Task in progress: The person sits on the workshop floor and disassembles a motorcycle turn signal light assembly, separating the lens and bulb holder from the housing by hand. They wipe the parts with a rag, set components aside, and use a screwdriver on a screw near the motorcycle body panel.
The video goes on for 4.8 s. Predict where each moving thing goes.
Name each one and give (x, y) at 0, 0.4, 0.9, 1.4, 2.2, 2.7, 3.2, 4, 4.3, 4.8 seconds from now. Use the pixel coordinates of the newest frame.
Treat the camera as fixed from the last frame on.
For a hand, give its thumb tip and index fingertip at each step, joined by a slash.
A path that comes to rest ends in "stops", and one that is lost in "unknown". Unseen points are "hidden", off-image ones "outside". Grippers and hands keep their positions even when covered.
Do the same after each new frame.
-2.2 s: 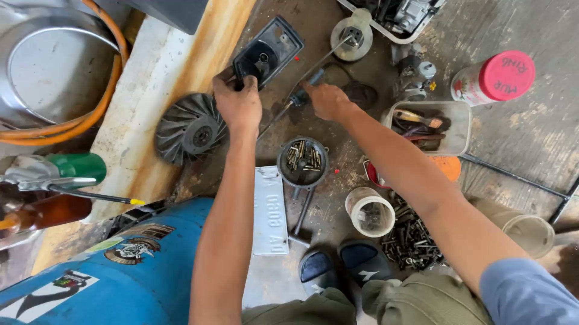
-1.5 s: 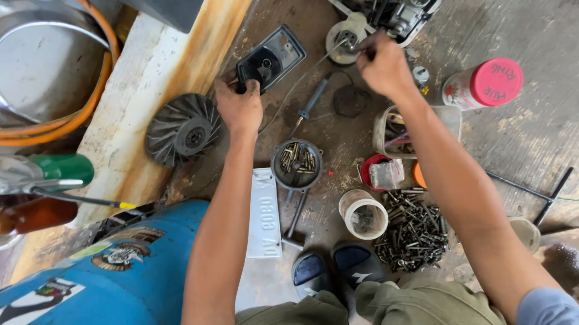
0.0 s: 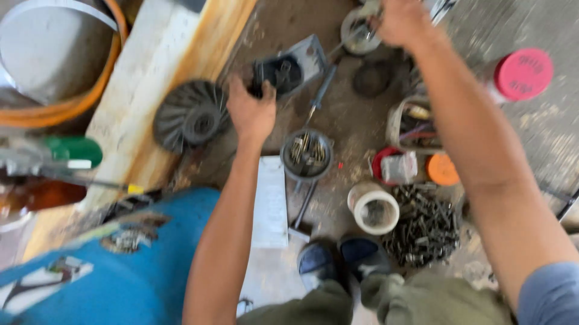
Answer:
black plastic turn signal housing: (288, 70) (302, 104) (271, 202) outside outside outside outside outside outside outside
left hand: (266, 84)/(248, 76) (274, 119)/(259, 105) (245, 224)/(213, 199) outside outside unknown
right hand: (371, 20)/(386, 6) (350, 58)/(339, 62) (321, 170)/(309, 146) outside outside (308, 231)/(279, 213) outside outside outside outside

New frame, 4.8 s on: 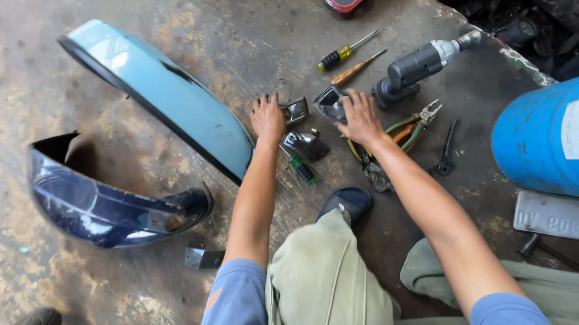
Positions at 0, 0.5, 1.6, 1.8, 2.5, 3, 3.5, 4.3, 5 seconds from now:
chrome reflector with bulb holder and wire: (294, 111) (292, 112) (286, 96) (285, 97) (301, 101) (306, 106) (305, 105) (300, 122) (296, 134)
smoked turn signal lens: (307, 145) (307, 145) (298, 138) (310, 129) (310, 106) (317, 109) (317, 102) (299, 128) (300, 138)
left hand: (277, 108)/(276, 95) (268, 110)/(272, 103) (268, 103)/(267, 98) (266, 106)/(264, 100) (289, 115)/(290, 108) (317, 130)/(307, 117) (311, 130)/(302, 119) (292, 138)/(279, 129) (302, 145)/(278, 133)
right hand: (341, 122)/(342, 102) (336, 118)/(337, 89) (304, 155)/(310, 130) (306, 148)/(325, 128) (300, 109)/(321, 109) (319, 108)/(325, 101) (334, 107)/(331, 98) (299, 149)/(307, 133) (321, 134)/(322, 131)

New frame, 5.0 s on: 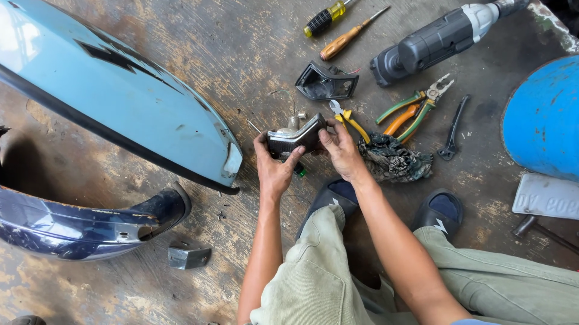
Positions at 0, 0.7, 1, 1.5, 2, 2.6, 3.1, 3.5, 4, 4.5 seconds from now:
chrome reflector with bulb holder and wire: (292, 132) (294, 124) (297, 124) (308, 121) (321, 119) (324, 113) (323, 121) (322, 128) (334, 137) (335, 138)
smoked turn signal lens: (299, 139) (301, 135) (300, 135) (312, 133) (323, 136) (323, 132) (317, 130) (325, 141) hidden hidden
left hand: (303, 151)/(270, 133) (302, 144)/(271, 126) (305, 146)/(272, 126) (314, 157)/(285, 120) (326, 160)/(300, 124) (317, 150)/(295, 120) (300, 148)/(288, 122) (311, 158)/(304, 137) (311, 160)/(313, 157) (305, 161)/(301, 156)
right hand: (324, 131)/(323, 124) (322, 137)/(323, 115) (325, 136)/(324, 118) (341, 125)/(335, 111) (351, 122)/(345, 106) (353, 119)/(345, 107) (355, 119)/(346, 107) (358, 119)/(344, 94) (370, 146)/(355, 96) (367, 151)/(358, 98)

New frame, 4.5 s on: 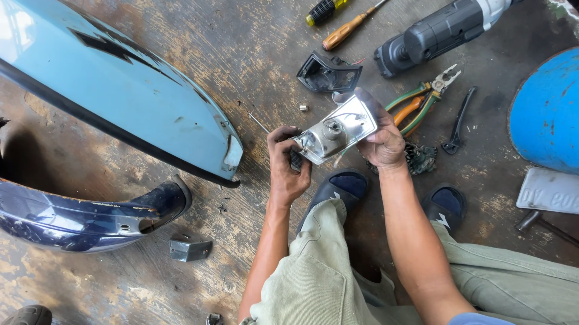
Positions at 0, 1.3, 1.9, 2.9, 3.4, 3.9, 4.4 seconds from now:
chrome reflector with bulb holder and wire: (336, 130) (339, 128) (325, 115) (329, 115) stops
smoked turn signal lens: hidden (344, 145) (326, 133) stops
left hand: (306, 154)/(301, 149) (323, 155)/(309, 151) (305, 146)/(294, 139) (309, 145)/(300, 138) (307, 144)/(299, 139) (315, 146)/(303, 138) (306, 129)/(309, 139)
right hand: (368, 143)/(360, 89) (372, 129)/(355, 87) (359, 108)/(350, 92) (365, 107)/(356, 84) (353, 109)/(356, 83) (356, 102)/(358, 91) (355, 103)/(357, 89)

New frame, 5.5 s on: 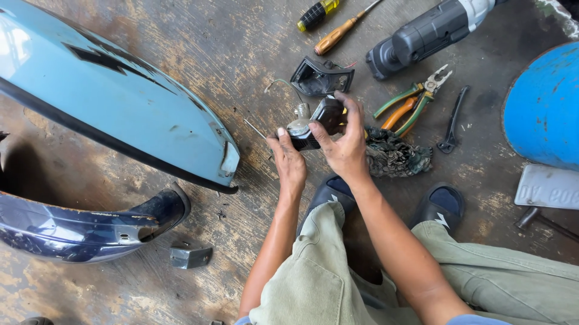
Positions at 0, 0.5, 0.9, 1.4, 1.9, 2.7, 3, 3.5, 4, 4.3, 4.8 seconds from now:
chrome reflector with bulb holder and wire: (303, 125) (303, 121) (303, 123) (313, 117) (327, 109) (307, 122) stops
left hand: (282, 130)/(288, 135) (287, 128)/(285, 129) (306, 130)/(288, 117) (325, 138)/(297, 121) (330, 141)/(312, 119) (307, 136)/(300, 124) (302, 137)/(298, 127) stops
right hand: (311, 124)/(338, 94) (312, 126)/(335, 102) (316, 125)/(333, 84) (343, 110)/(343, 97) (352, 95)/(342, 93) (318, 125)/(322, 107) (311, 133)/(318, 113) (311, 135)/(319, 120) (309, 136)/(319, 121) (309, 136)/(321, 121) (309, 136)/(324, 119)

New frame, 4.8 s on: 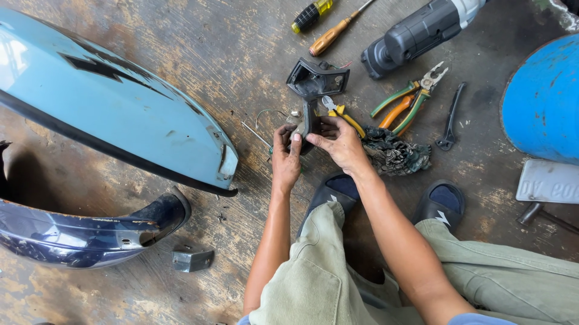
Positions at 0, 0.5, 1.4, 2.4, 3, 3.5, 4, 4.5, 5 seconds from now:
smoked turn signal lens: (310, 126) (310, 124) (305, 124) (307, 130) (308, 131) (308, 130) (310, 130) (310, 135) (318, 136)
left hand: (297, 136)/(294, 127) (291, 139)/(292, 129) (284, 136)/(289, 119) (295, 148)/(292, 133) (295, 148)/(292, 132) (295, 148)/(292, 133) (295, 149)/(293, 133) (311, 159)/(298, 129) (336, 175)/(307, 120)
right hand: (306, 138)/(321, 120) (305, 140)/(324, 121) (314, 133)/(326, 117) (306, 140)/(319, 119) (305, 139)/(317, 117) (306, 140)/(317, 118) (307, 140)/(319, 118) (311, 133)/(313, 115) (329, 120)/(317, 127)

